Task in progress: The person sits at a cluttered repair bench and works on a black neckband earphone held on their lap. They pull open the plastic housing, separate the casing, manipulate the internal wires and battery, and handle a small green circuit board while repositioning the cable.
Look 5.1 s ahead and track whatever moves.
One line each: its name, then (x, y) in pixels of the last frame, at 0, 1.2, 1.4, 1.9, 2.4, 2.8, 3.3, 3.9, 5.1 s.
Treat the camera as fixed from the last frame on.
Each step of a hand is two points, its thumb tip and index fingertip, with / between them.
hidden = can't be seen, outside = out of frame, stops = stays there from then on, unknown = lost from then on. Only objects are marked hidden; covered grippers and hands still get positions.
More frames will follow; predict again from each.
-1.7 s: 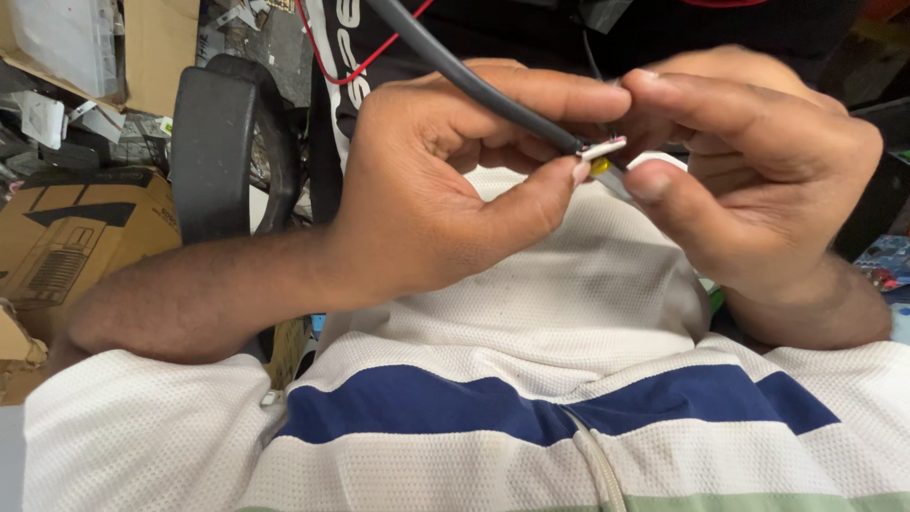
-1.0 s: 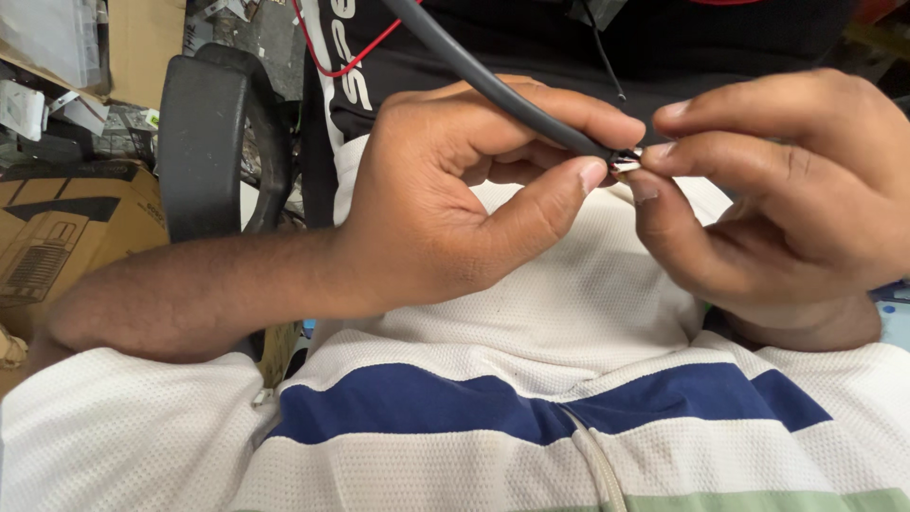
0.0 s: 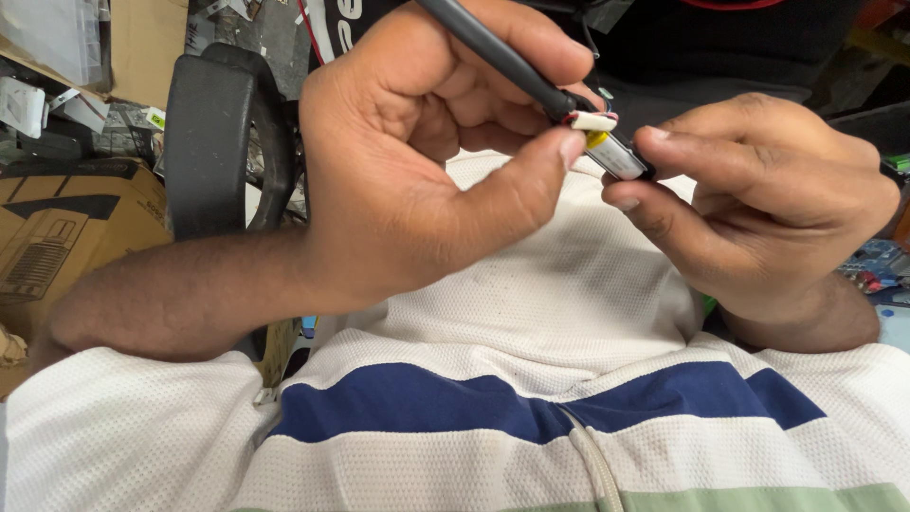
black neckband earphone: (529, 81) (496, 89) (498, 92) (500, 105) (501, 85) (502, 76) (517, 46) (517, 83) (509, 84)
left hand: (562, 144)/(548, 79) (556, 129)/(531, 102) (557, 133)/(534, 106) (562, 136)/(533, 107) (558, 125)/(539, 93) (551, 116)/(539, 85) (555, 94)/(566, 39) (567, 114)/(572, 90) (561, 108)/(559, 91)
right hand: (617, 185)/(649, 136) (633, 170)/(637, 127) (636, 153)/(637, 121) (647, 137)/(647, 117) (630, 143)/(639, 108) (636, 146)/(644, 117) (645, 119)/(656, 83) (598, 130)/(627, 88) (585, 146)/(630, 123)

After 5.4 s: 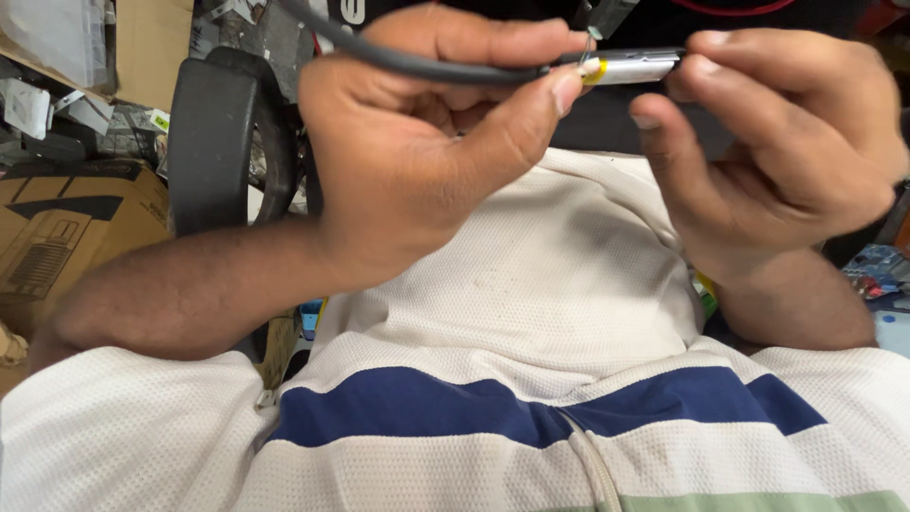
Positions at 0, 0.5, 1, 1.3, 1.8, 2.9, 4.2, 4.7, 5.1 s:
black neckband earphone: (491, 74) (486, 155) (495, 109) (483, 97) (496, 109) (503, 101) (483, 102) (503, 145) (491, 119)
left hand: (556, 95)/(547, 61) (575, 133)/(568, 98) (545, 127)/(536, 108) (551, 130)/(515, 85) (564, 139)/(538, 88) (577, 123)/(558, 73) (554, 118)/(524, 70) (573, 147)/(550, 103) (562, 141)/(532, 106)
right hand: (633, 111)/(688, 66) (685, 95)/(663, 49) (608, 170)/(654, 155) (661, 148)/(697, 110) (611, 147)/(623, 115) (601, 139)/(646, 137) (672, 139)/(762, 50) (630, 149)/(685, 45) (612, 179)/(643, 70)

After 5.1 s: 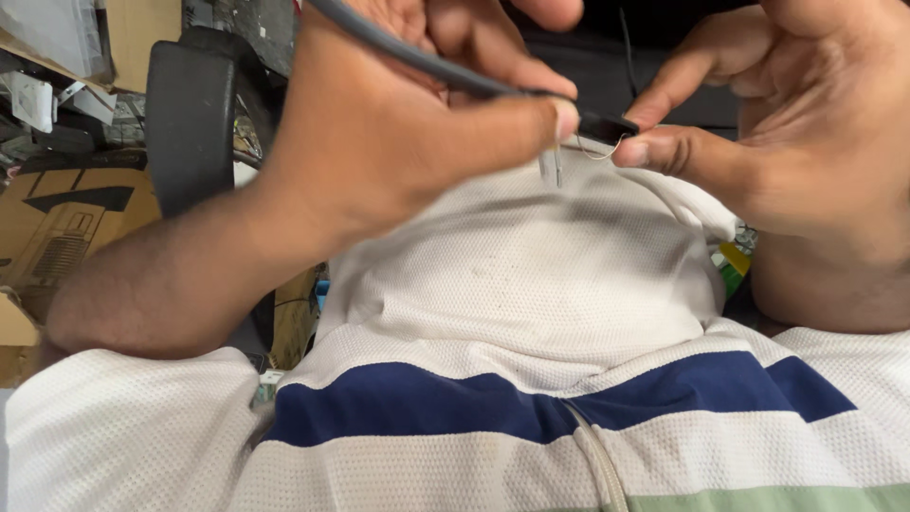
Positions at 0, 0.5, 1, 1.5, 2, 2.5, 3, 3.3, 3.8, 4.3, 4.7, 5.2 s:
black neckband earphone: (481, 84) (474, 26) (500, 194) (524, 102) (512, 104) (514, 75) (510, 90) (522, 132) (517, 112) (517, 103) (523, 123) (525, 131)
left hand: (561, 105)/(524, 66) (551, 61)/(531, 43) (570, 239)/(545, 176) (589, 132)/(578, 97) (563, 139)/(549, 101) (585, 119)/(568, 67) (579, 133)/(554, 81) (583, 167)/(571, 126) (572, 152)/(554, 102) (564, 143)/(552, 104) (563, 162)/(550, 133) (586, 168)/(561, 139)
right hand: (622, 148)/(657, 16) (641, 124)/(672, 88) (743, 387)/(729, 323) (587, 291)/(597, 226) (500, 300)/(508, 226) (672, 181)/(686, 165) (643, 178)/(668, 166) (634, 181)/(644, 163) (637, 191)/(647, 165) (659, 186)/(671, 171) (661, 187)/(677, 163) (653, 189)/(652, 175)

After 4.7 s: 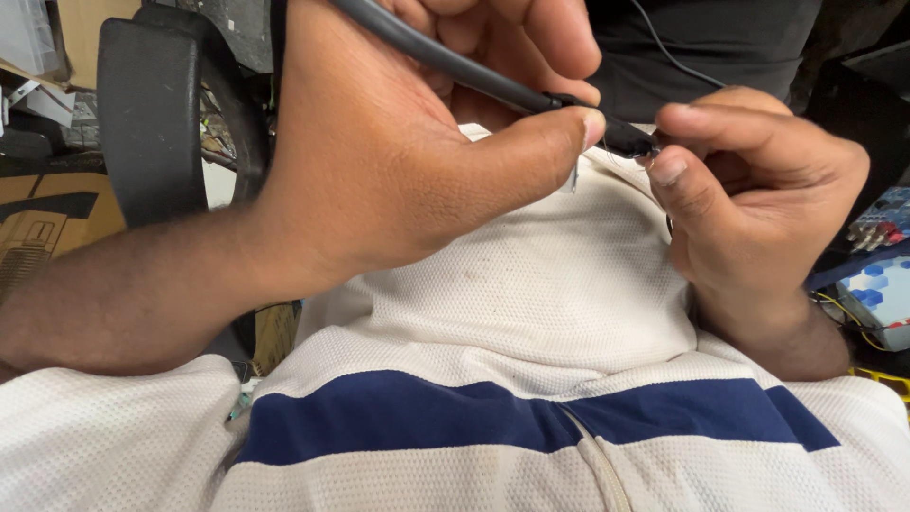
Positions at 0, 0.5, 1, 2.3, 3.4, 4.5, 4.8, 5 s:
black neckband earphone: (512, 92) (514, 101) (515, 106) (515, 103) (517, 118) (521, 68) (553, 38) (581, 22)
left hand: (561, 127)/(547, 92) (586, 133)/(559, 99) (595, 138)/(568, 93) (588, 128)/(565, 111) (593, 135)/(569, 108) (597, 110)/(565, 85) (612, 101)/(589, 45) (618, 123)/(615, 37)
right hand: (656, 160)/(672, 133) (649, 162)/(646, 148) (655, 171)/(658, 150) (658, 171)/(675, 152) (652, 159)/(655, 121) (645, 150)/(642, 114) (653, 134)/(650, 99) (671, 128)/(676, 95)

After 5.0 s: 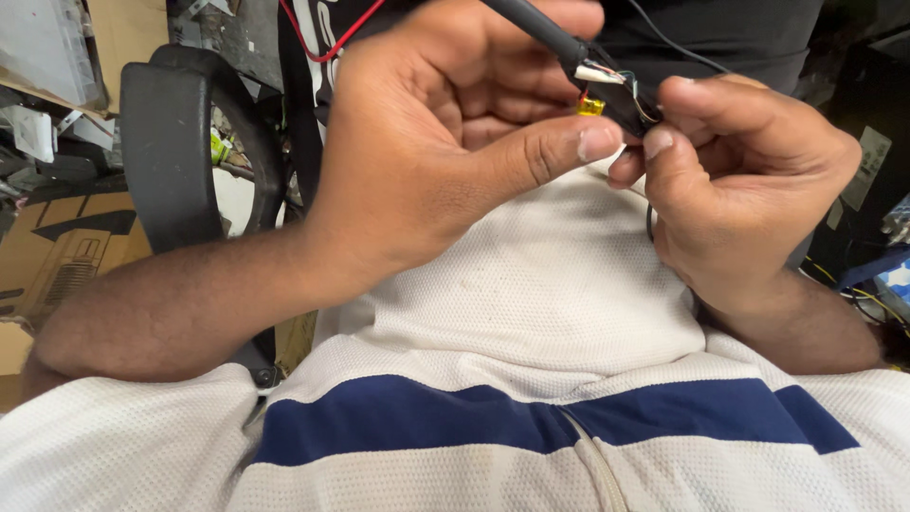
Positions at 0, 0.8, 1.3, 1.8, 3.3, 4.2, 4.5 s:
black neckband earphone: (552, 36) (538, 48) (554, 48) (545, 75) (511, 71) (509, 81) (511, 80)
left hand: (582, 135)/(576, 52) (592, 148)/(592, 61) (591, 154)/(599, 43) (606, 169)/(612, 71) (589, 148)/(586, 123) (583, 147)/(597, 122) (584, 144)/(591, 128)
right hand: (657, 129)/(658, 97) (635, 133)/(626, 95) (636, 128)/(647, 78) (611, 152)/(615, 117) (683, 136)/(684, 88) (609, 168)/(650, 142) (600, 156)/(647, 117)

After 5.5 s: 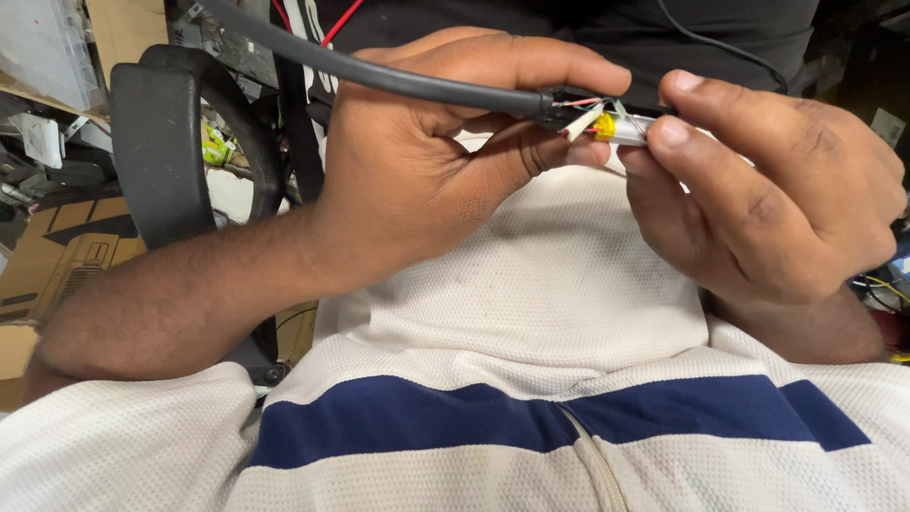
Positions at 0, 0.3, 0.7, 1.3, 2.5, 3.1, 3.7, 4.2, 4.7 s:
black neckband earphone: (505, 100) (503, 106) (506, 113) (507, 120) (505, 91) (508, 80) (483, 53) (484, 56) (490, 61)
left hand: (592, 149)/(591, 95) (593, 150)/(592, 93) (593, 167)/(597, 102) (590, 142)/(601, 100) (577, 149)/(599, 87) (576, 151)/(595, 84) (560, 119)/(571, 63) (554, 124)/(571, 67) (561, 129)/(572, 71)
right hand: (634, 147)/(663, 128) (631, 146)/(663, 128) (599, 150)/(640, 139) (620, 138)/(652, 121) (619, 141)/(652, 122) (594, 153)/(625, 139) (647, 139)/(648, 87) (641, 117)/(674, 30) (647, 121)/(725, 46)

